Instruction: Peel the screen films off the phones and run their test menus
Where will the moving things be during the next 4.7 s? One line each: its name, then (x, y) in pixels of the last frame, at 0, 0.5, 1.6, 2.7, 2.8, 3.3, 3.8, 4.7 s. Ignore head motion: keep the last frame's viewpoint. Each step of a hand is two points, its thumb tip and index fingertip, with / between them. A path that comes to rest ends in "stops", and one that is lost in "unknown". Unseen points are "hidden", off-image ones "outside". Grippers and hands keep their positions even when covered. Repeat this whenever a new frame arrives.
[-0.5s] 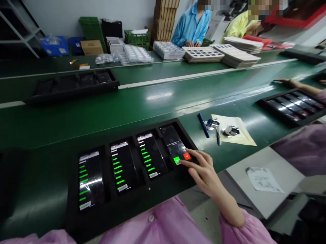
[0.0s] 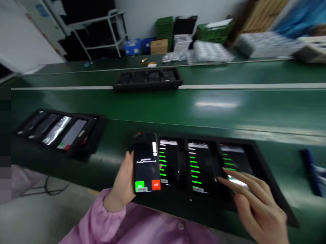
black smartphone: (147, 163) (108, 158) (118, 152) stops
left hand: (134, 155)/(142, 147) (87, 149)/(104, 139) (126, 144)/(129, 143) unknown
right hand: (236, 191)/(218, 179) (245, 166)/(232, 158) (160, 153)/(162, 148) (239, 162)/(226, 155) (235, 161)/(223, 154) (233, 162)/(224, 156) (197, 162)/(192, 155) (174, 156)/(173, 149)

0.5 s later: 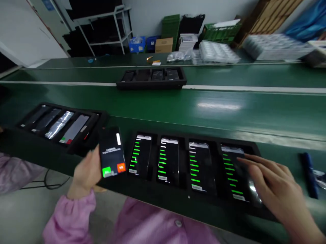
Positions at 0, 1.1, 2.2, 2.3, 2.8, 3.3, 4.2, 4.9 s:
black smartphone: (112, 152) (121, 147) stops
left hand: (93, 141)/(108, 133) (129, 140)/(132, 140) unknown
right hand: (246, 167)/(234, 159) (162, 150)/(164, 146) (240, 163)/(227, 156) (237, 162)/(225, 155) (234, 163)/(225, 157) (198, 161)/(194, 154) (176, 154)/(175, 148) (164, 150)/(163, 146)

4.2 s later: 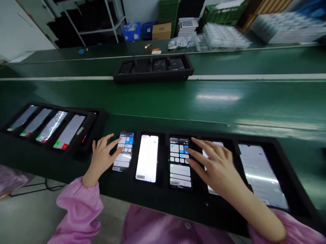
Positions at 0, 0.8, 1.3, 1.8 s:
black smartphone: (123, 152) (123, 152) (124, 146) (137, 136)
left hand: (119, 147)/(120, 140) (115, 144)/(114, 136) (122, 161)/(115, 134) (137, 147)/(119, 121)
right hand: (190, 156)/(186, 148) (174, 152)/(172, 147) (311, 210)/outside (259, 216)/(270, 198)

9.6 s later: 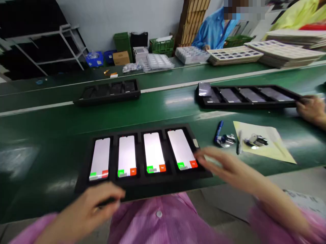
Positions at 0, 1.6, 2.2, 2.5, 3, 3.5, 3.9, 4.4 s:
clear screen film: (182, 149) (176, 161) (180, 134) (180, 134) (184, 152) stops
clear screen film: (154, 153) (154, 153) (154, 153) (154, 153) (154, 153) (144, 170) (154, 158) (159, 130)
left hand: (124, 192)/(127, 183) (154, 154)/(166, 153) (147, 138)/(145, 137) (149, 135)/(147, 137) (157, 192)/(161, 200) (122, 162)/(129, 166) (84, 144)/(88, 138) unknown
right hand: (176, 150)/(181, 146) (203, 165)/(198, 169) (186, 126)/(187, 126) (187, 127)/(188, 128) (189, 149)/(188, 149) unknown

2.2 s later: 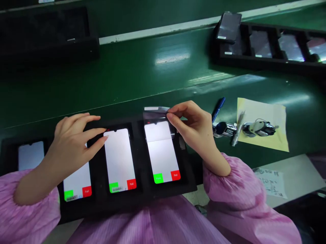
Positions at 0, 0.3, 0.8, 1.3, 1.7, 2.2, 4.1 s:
clear screen film: (157, 125) (157, 125) (161, 154) (163, 146) stops
clear screen film: (120, 160) (120, 160) (120, 160) (104, 186) (120, 166) (127, 123) (136, 157)
left hand: (104, 136)/(105, 132) (107, 132)/(107, 132) (109, 239)/outside (44, 201)/(61, 205) outside unknown
right hand: (168, 115)/(169, 115) (168, 118)/(170, 118) (167, 158)/(166, 154) unknown

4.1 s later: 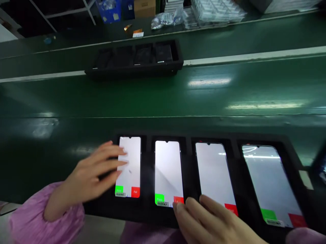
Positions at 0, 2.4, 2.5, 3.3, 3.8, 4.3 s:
clear screen film: (129, 167) (113, 170) (124, 163) (142, 121) (135, 138) (130, 170)
left hand: (117, 165)/(124, 162) (103, 146)/(106, 149) (109, 138)/(116, 139) (109, 138)/(120, 136) (105, 137)/(118, 136) (105, 138)/(117, 136)

